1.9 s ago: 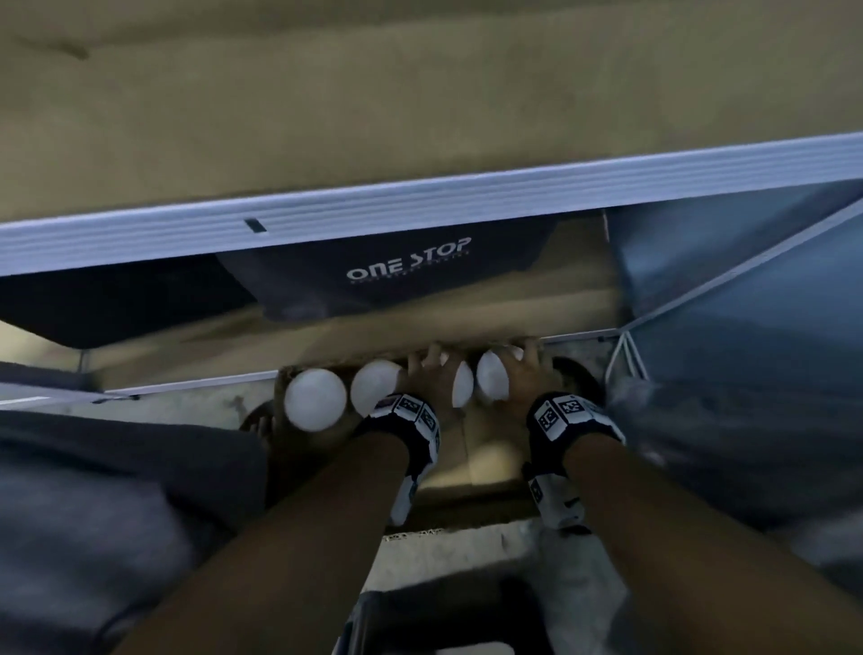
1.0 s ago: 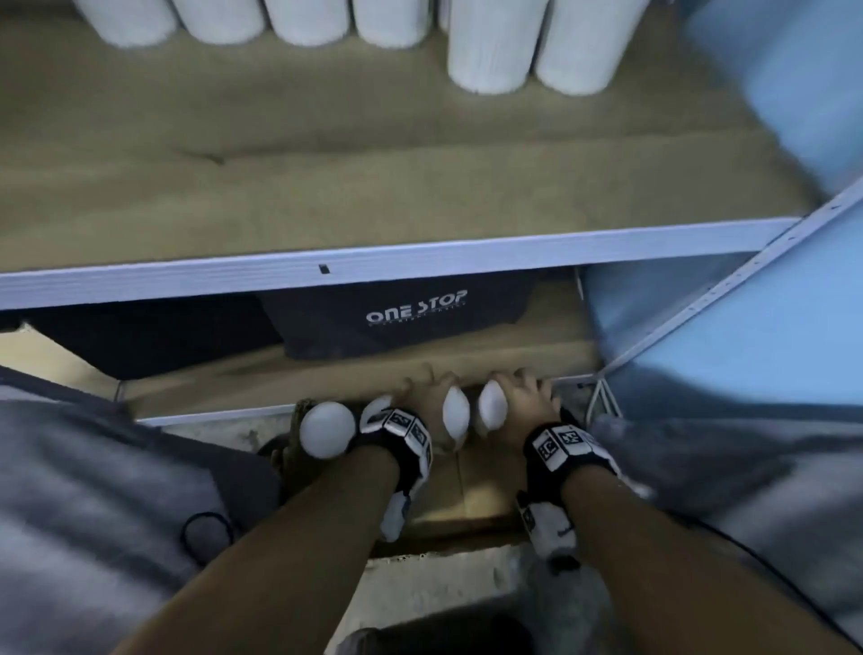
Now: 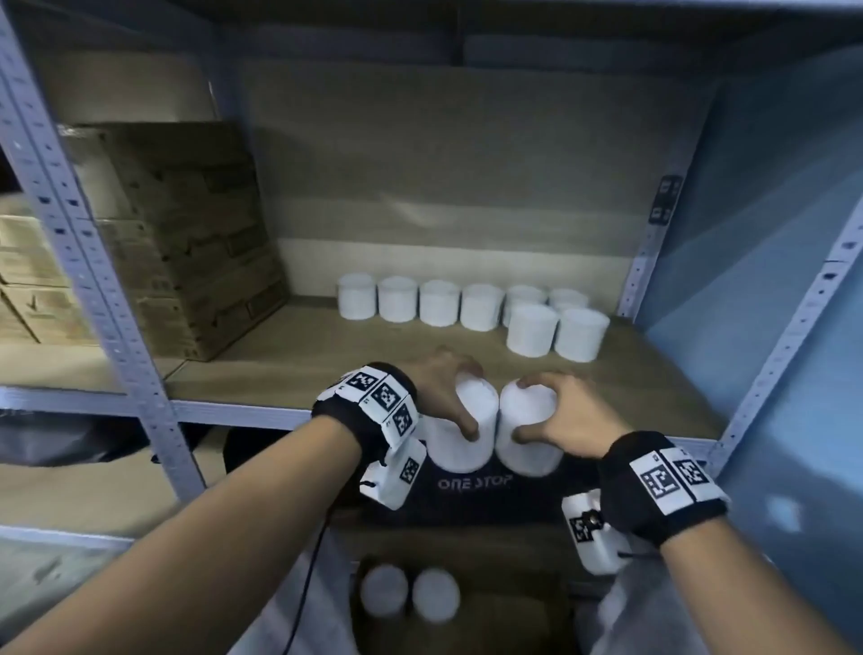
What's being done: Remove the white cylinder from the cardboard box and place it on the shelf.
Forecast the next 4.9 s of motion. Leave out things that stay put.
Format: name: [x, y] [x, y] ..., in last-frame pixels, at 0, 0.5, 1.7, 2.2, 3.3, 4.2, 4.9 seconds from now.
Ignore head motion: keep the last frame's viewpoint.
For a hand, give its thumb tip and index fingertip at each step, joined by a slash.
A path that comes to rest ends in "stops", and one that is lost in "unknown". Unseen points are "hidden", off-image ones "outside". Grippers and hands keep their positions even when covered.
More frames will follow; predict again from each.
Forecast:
white cylindrical tub: [461, 425] [435, 380] [433, 368] [439, 341] [442, 319] stops
white cylindrical tub: [529, 427] [491, 381] [481, 373] [477, 346] [478, 324] stops
left hand: [475, 433]/[483, 376] [448, 378]/[444, 336] [431, 356]/[441, 349] [432, 327]/[442, 322] [442, 317]/[443, 302] [427, 451]/[423, 431] [397, 575]/[397, 546]
right hand: [506, 440]/[513, 389] [470, 381]/[480, 348] [492, 364]/[481, 355] [490, 336]/[479, 328] [480, 322]/[476, 307] [455, 446]/[453, 433] [445, 593]/[442, 559]

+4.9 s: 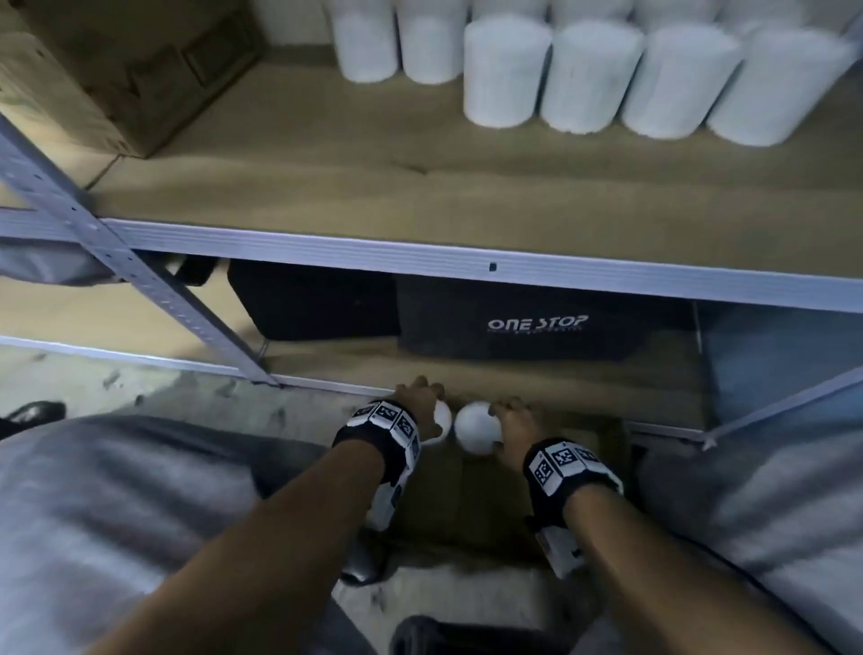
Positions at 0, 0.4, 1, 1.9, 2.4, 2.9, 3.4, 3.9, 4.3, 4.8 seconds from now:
white cylindrical tub: [436, 421] [441, 430] [438, 440] [428, 385] [405, 326] [431, 211] [446, 190] [423, 170] [368, 123] [350, 83]
white cylindrical tub: [477, 427] [473, 437] [474, 445] [480, 385] [491, 324] [532, 208] [537, 194] [507, 177] [440, 125] [414, 84]
left hand: [439, 427]/[439, 393] [450, 414]/[445, 393] [436, 448]/[442, 402] [429, 423]/[430, 348] [405, 363]/[416, 261] [448, 219]/[446, 132] [466, 196]/[460, 124] [403, 165]/[418, 125] [353, 112]/[359, 79] [336, 68]/[341, 40]
right hand: [494, 445]/[491, 408] [462, 453]/[474, 409] [468, 452]/[467, 410] [467, 426]/[464, 355] [465, 368]/[473, 271] [500, 224]/[522, 140] [511, 200]/[536, 127] [508, 165]/[508, 130] [433, 103]/[432, 78] [418, 57]/[409, 50]

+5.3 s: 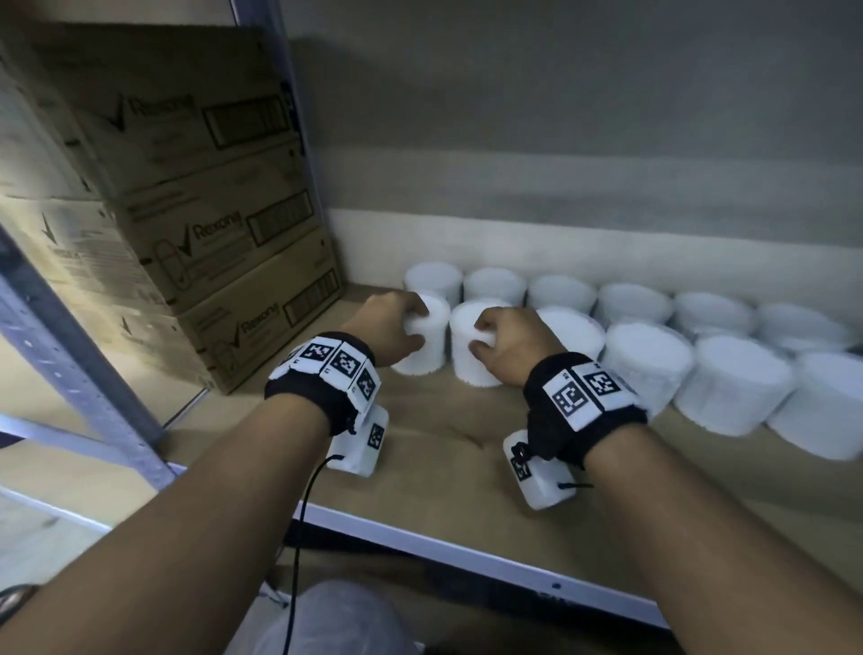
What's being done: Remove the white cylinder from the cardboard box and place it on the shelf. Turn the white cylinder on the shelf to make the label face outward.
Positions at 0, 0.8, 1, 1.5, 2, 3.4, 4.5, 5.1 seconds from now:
left hand: [420, 338]/[424, 309] [773, 348]/[757, 314] [792, 362]/[761, 328] [784, 372]/[742, 342] stops
right hand: [475, 339]/[477, 319] [855, 363]/[851, 352] [860, 372]/outside [846, 378]/[862, 359] outside/[847, 355] [834, 375]/[859, 356] [828, 386]/[821, 354] [818, 375]/[850, 361]

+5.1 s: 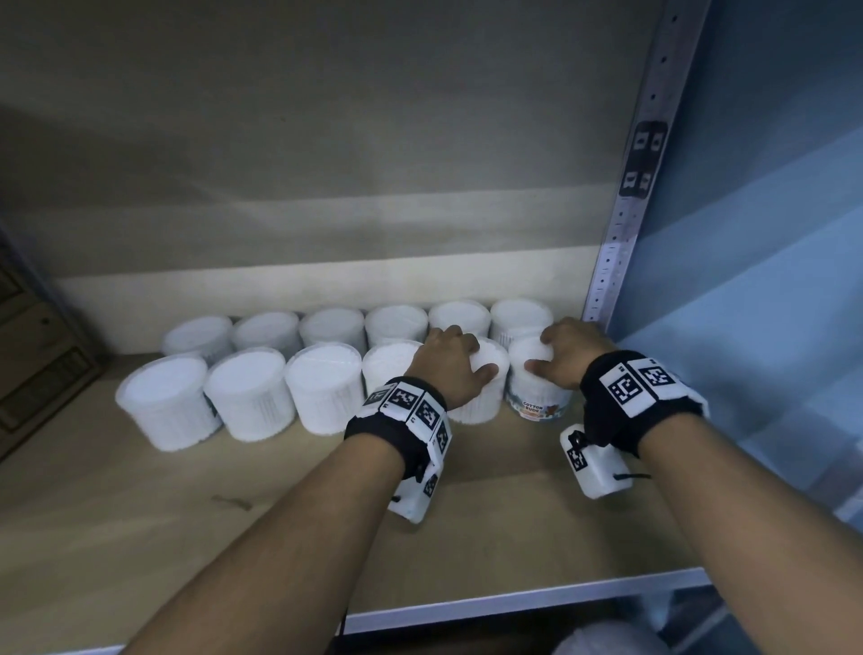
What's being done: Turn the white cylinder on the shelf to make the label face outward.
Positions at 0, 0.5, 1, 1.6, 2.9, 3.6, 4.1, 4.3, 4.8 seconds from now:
white cylindrical tub: [479, 384] [479, 384] [478, 386] [478, 386] [477, 385] [478, 387] [492, 438] [506, 467] [521, 498]
white cylindrical tub: [538, 380] [540, 380] [539, 381] [540, 380] [539, 379] [540, 380] [567, 431] [586, 459] [608, 490]
left hand: [492, 365]/[473, 345] [493, 366]/[474, 344] [487, 370]/[479, 345] [493, 357]/[469, 341] [493, 366]/[480, 339] [494, 369]/[478, 342] [517, 424]/[500, 386] [534, 457]/[512, 416] [556, 495]/[528, 447]
right hand: [518, 360]/[545, 341] [538, 375]/[530, 344] [537, 376]/[529, 345] [538, 374]/[530, 345] [537, 374]/[531, 344] [536, 377]/[529, 345] [573, 427]/[558, 390] [596, 462]/[576, 417] [618, 495]/[593, 446]

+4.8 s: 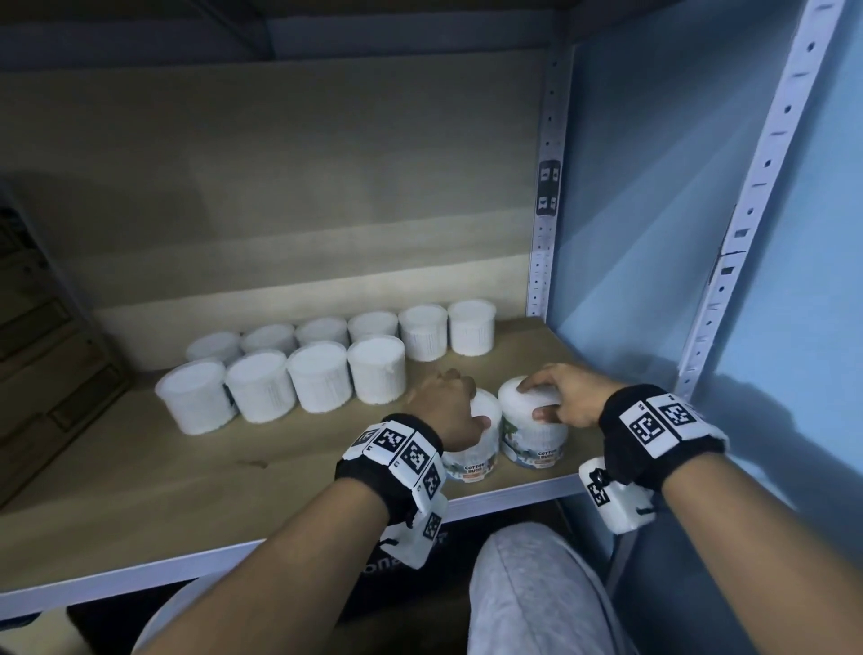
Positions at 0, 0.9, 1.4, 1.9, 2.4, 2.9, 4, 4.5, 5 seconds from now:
white cylindrical tub: [533, 423] [514, 454] stops
left hand: [486, 417]/[469, 392] [350, 348]/[347, 333] [328, 348]/[320, 337] [331, 356]/[322, 340] stops
right hand: [532, 416]/[517, 389] [387, 344]/[390, 335] [356, 350]/[370, 333] [369, 361]/[372, 338] [370, 346]/[375, 336] [388, 353]/[373, 334] [365, 354]/[372, 332] [373, 360]/[369, 334] [380, 357]/[362, 336]

